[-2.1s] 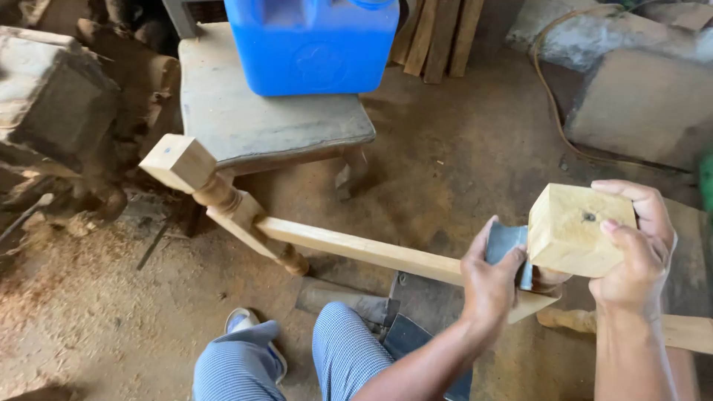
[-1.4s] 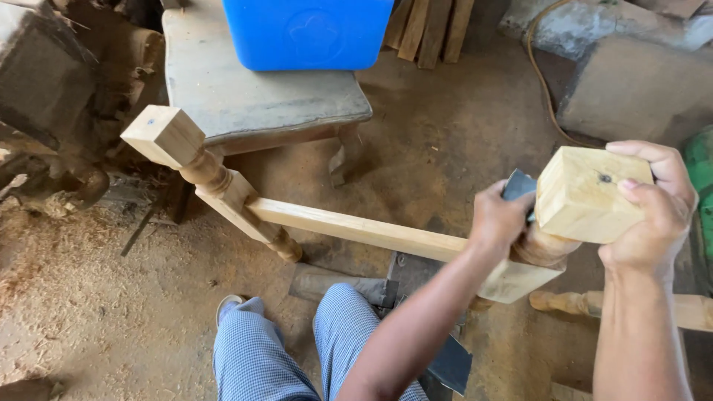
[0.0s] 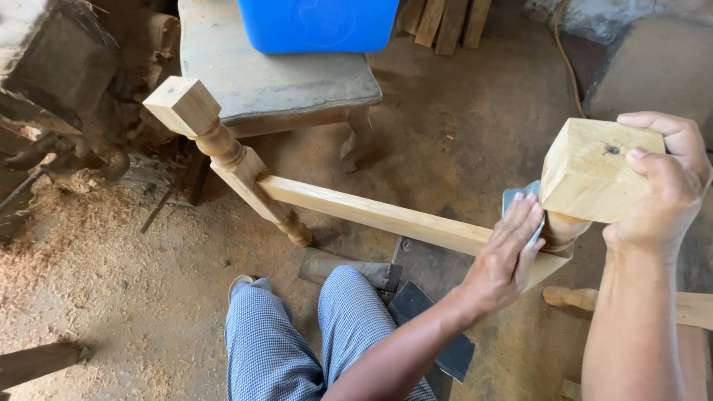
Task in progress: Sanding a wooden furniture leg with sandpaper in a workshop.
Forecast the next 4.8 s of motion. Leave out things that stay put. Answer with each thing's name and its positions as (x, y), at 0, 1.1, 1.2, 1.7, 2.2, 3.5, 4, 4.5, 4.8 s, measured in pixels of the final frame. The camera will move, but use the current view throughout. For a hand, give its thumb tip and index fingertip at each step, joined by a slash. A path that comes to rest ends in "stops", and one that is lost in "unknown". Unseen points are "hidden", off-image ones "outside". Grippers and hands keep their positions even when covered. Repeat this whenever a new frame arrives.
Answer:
wooden frame of two turned legs and a crossbar: (396, 218) (392, 216) (397, 216) (405, 219) (414, 218) (431, 230) (421, 227) (417, 225) (409, 220)
folded blue-gray sandpaper: (521, 205) (527, 193) (517, 208) (520, 198) (530, 212) (542, 212) (527, 189) (524, 186) (534, 201)
left hand: (539, 243)/(541, 205) (521, 201)/(544, 185) (509, 223)/(535, 193) (513, 210)/(539, 181) (530, 226)/(542, 195) (565, 229)/(546, 191) (534, 197)/(540, 173) (531, 194)/(538, 173) (541, 215)/(535, 181)
right hand: (642, 162)/(629, 125) (640, 168)/(626, 128) (637, 167)/(625, 130) (634, 166)/(624, 130) (635, 156)/(625, 124) (637, 146)/(627, 119) (636, 148)/(624, 117) (634, 143)/(622, 113) (631, 143)/(619, 112)

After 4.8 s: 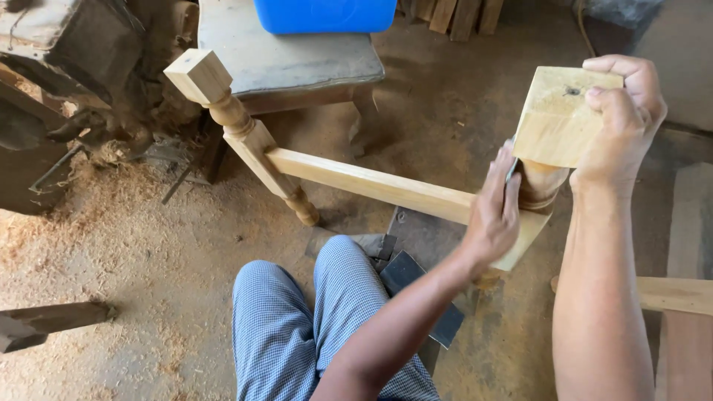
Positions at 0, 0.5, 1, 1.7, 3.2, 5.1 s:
wooden frame of two turned legs and a crossbar: (390, 187) (378, 186) (378, 188) (371, 186) (380, 185) hidden
folded blue-gray sandpaper: (511, 167) (492, 160) (496, 136) (496, 134) (502, 151) (519, 124)
left hand: (518, 180)/(514, 148) (493, 188)/(490, 148) (502, 171)/(520, 127) (497, 165)/(516, 126) (516, 187)/(508, 142) (513, 157)/(535, 112)

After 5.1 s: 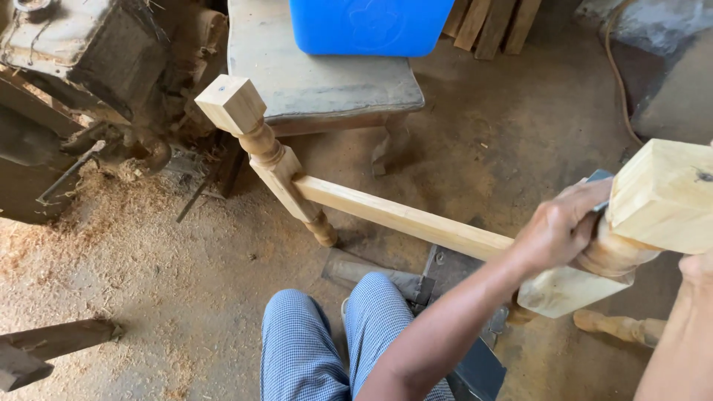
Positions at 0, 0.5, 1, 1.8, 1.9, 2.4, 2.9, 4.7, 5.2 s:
wooden frame of two turned legs and a crossbar: hidden (436, 233) (449, 238) (470, 252) (473, 254) (465, 248) (466, 249) hidden hidden
folded blue-gray sandpaper: (597, 186) (586, 220) (584, 214) (595, 228) (592, 224) (587, 205) (591, 211) (608, 195) (564, 236)
left hand: (585, 219)/(622, 178) (595, 261)/(601, 215) (597, 253)/(589, 205) (614, 260)/(601, 220) (606, 258)/(595, 213) (601, 237)/(603, 200) (613, 240)/(604, 201) (592, 220)/(630, 188) (553, 268)/(574, 234)

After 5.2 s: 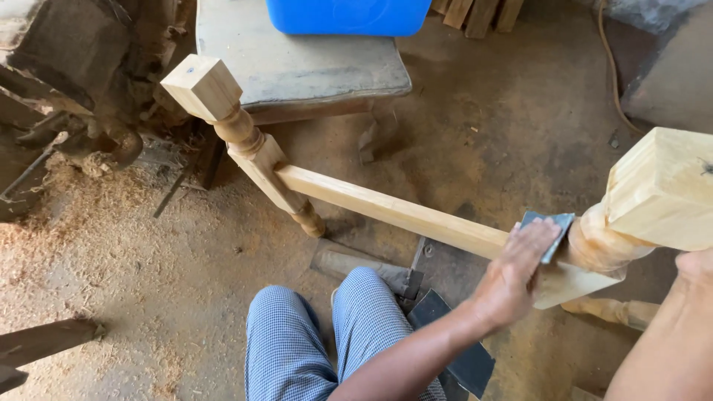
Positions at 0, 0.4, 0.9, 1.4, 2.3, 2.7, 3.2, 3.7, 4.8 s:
folded blue-gray sandpaper: (548, 231) (558, 209) (545, 235) (538, 244) (538, 239) (542, 240) (543, 236) (561, 210) (529, 252)
left hand: (537, 264)/(558, 229) (563, 249)/(578, 209) (551, 279)/(558, 235) (547, 291)/(550, 244) (549, 282)/(551, 238) (550, 285)/(555, 242) (539, 269)/(559, 237) (541, 244)/(581, 226) (530, 289)/(542, 249)

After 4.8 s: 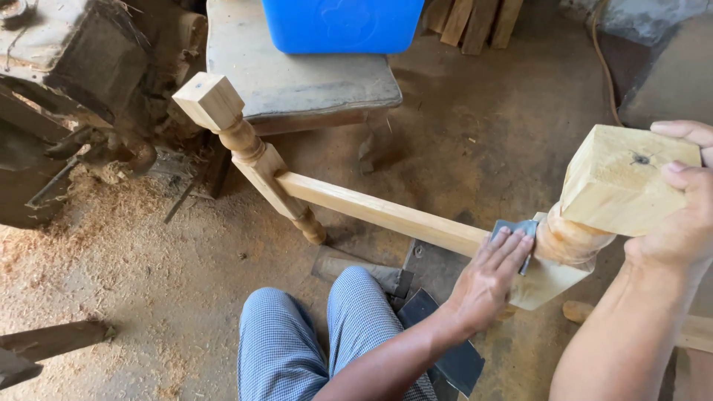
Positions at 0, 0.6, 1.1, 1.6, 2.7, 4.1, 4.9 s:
wooden frame of two turned legs and a crossbar: (399, 218) (401, 218) (406, 220) (403, 217) (413, 212) (424, 220) (446, 227)
folded blue-gray sandpaper: (514, 238) (518, 224) (517, 238) (531, 208) (517, 237) (507, 226) (505, 222)
left hand: (515, 274)/(526, 236) (522, 259)/(526, 221) (524, 278)/(525, 236) (530, 237)/(538, 206) (524, 278)/(527, 235) (530, 263)/(522, 224) (527, 251)/(516, 218)
right hand: (678, 177)/(663, 131) (675, 177)/(663, 130) (677, 176)/(660, 131) (682, 174)/(666, 131) (675, 172)/(660, 126) (661, 163)/(652, 125) (669, 157)/(662, 124)

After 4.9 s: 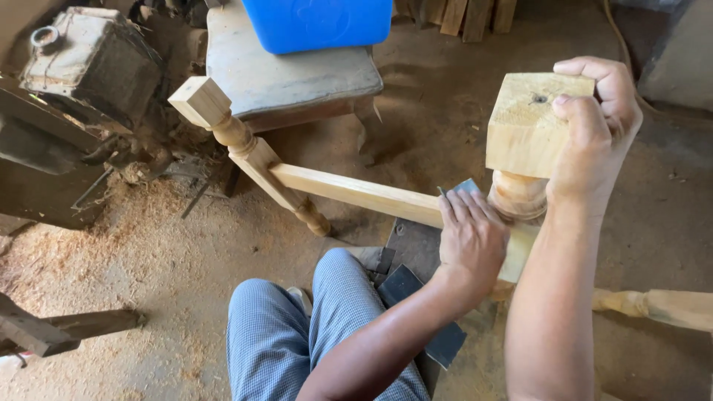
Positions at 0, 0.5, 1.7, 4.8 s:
wooden frame of two turned legs and a crossbar: (379, 197) (377, 198) (369, 198) (351, 197)
folded blue-gray sandpaper: (461, 195) (462, 196) (465, 201) (494, 176)
left hand: (485, 222)/(471, 190) (481, 245)/(476, 194) (476, 233)/(477, 197) (493, 213)/(507, 181)
right hand: (569, 106)/(560, 76) (566, 106)/(557, 79) (564, 112)/(553, 81) (603, 137)/(603, 94)

